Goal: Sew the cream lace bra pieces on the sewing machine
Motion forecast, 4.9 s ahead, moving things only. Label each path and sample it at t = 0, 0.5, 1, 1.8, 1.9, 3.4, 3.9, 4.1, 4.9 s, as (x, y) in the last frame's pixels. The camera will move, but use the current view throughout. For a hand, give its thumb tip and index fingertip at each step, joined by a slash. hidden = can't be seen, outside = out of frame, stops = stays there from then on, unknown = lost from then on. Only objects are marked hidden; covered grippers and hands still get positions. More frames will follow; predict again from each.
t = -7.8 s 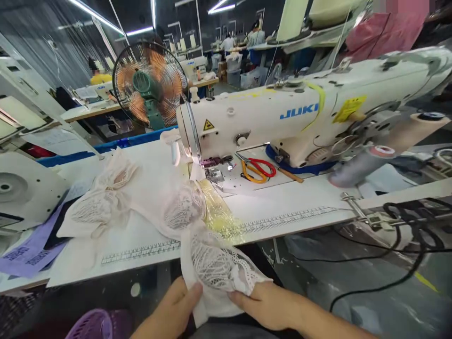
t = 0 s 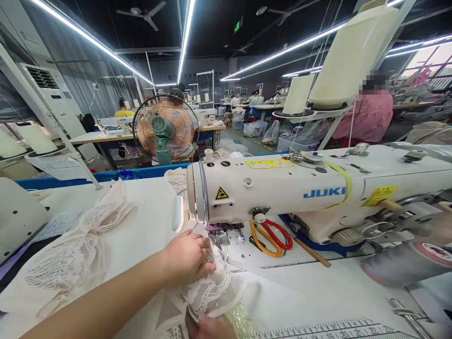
cream lace bra: (198, 297) (191, 295) (190, 297) (186, 293) (185, 289) (182, 264) (177, 261) (176, 259) (186, 265)
left hand: (213, 269)/(210, 260) (210, 262)/(205, 248) (209, 282)/(208, 244) (204, 281)/(209, 283) (203, 275)/(206, 280) (201, 239)/(207, 239) (200, 273)/(195, 274) (195, 235)/(191, 247) (191, 260)/(203, 247)

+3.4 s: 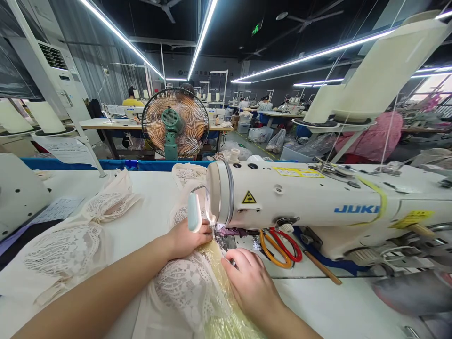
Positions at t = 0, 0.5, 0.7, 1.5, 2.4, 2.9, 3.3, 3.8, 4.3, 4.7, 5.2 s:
cream lace bra: (187, 264) (185, 260) (184, 258) (191, 264) (197, 258) (197, 248) (199, 239) (200, 238) (201, 240) (204, 239) (204, 235)
left hand: (208, 240)/(214, 240) (210, 276)/(205, 277) (205, 236)/(200, 247) (197, 260)/(209, 248) (206, 275)/(206, 246) (198, 289)/(201, 234) (198, 256)/(201, 221) (195, 263)/(199, 250) (204, 279)/(201, 248) (201, 267)/(201, 239) (203, 261)/(212, 248)
right hand: (236, 271)/(223, 267) (246, 282)/(234, 269) (211, 326)/(213, 277) (229, 287)/(218, 266) (237, 292)/(223, 280) (242, 292)/(222, 270) (242, 293)/(219, 250) (241, 296)/(218, 253) (243, 300)/(219, 257) (252, 307)/(225, 272) (268, 333)/(244, 317)

